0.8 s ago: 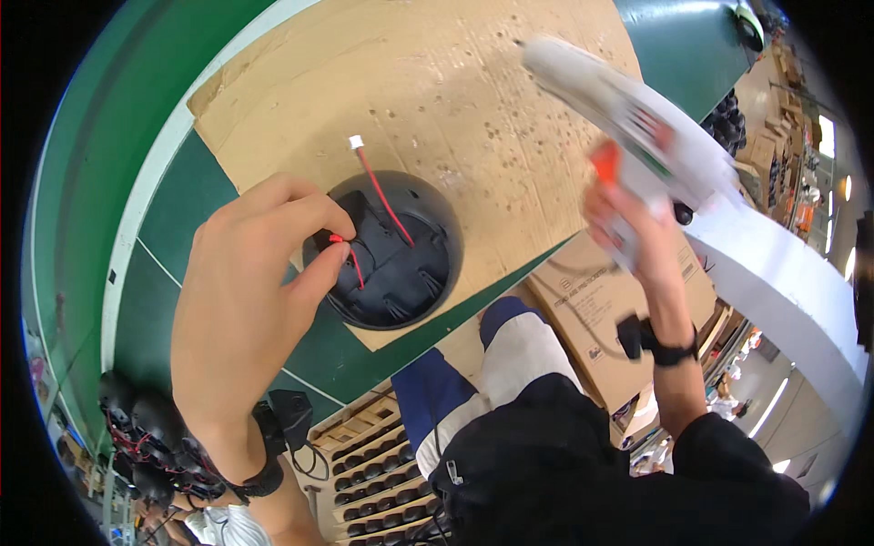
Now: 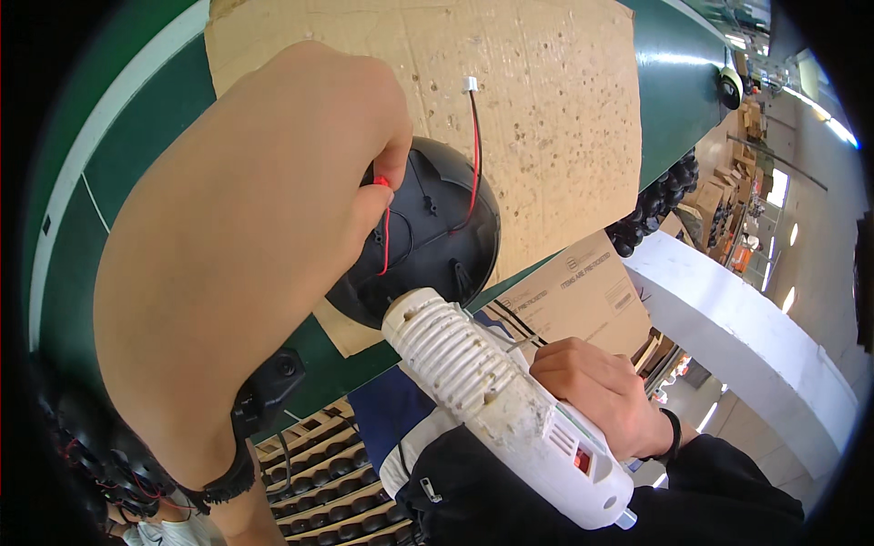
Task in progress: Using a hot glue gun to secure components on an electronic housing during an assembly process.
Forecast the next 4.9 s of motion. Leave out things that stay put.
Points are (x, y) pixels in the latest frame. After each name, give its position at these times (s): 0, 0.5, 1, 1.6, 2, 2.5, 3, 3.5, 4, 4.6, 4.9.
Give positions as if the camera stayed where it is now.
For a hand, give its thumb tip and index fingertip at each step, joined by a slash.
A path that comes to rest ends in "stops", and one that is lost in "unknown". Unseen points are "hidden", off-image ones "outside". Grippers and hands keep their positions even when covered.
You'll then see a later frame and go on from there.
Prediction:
white hot glue gun: (508, 407) (512, 404) (517, 401) (533, 382) (565, 382) (543, 383) (560, 375) (585, 363) (695, 296) (507, 73) (518, 63)
round black housing with red wires: (410, 232) (411, 235) (404, 233) (403, 232) (426, 241) (429, 232) (420, 226) (412, 228) (411, 232) outside outside
left hand: (364, 186)/(364, 166) (396, 192)/(398, 170) (313, 361)/(313, 343) (311, 367)/(313, 342) (439, 171)/(457, 102) (519, 129)/(522, 103) (355, 273)/(354, 258) (365, 306)/(379, 281) (406, 338)/(325, 185) (385, 531)/outside outside
right hand: (537, 420)/(535, 384) (535, 420)/(541, 386) (542, 418)/(548, 386) (562, 411)/(553, 371) (579, 403)/(580, 362) (568, 399)/(578, 363) (582, 403)/(587, 361) (599, 400)/(601, 354) (687, 367)/(680, 330) (512, 115)/(526, 75) (464, 106)/(460, 62)

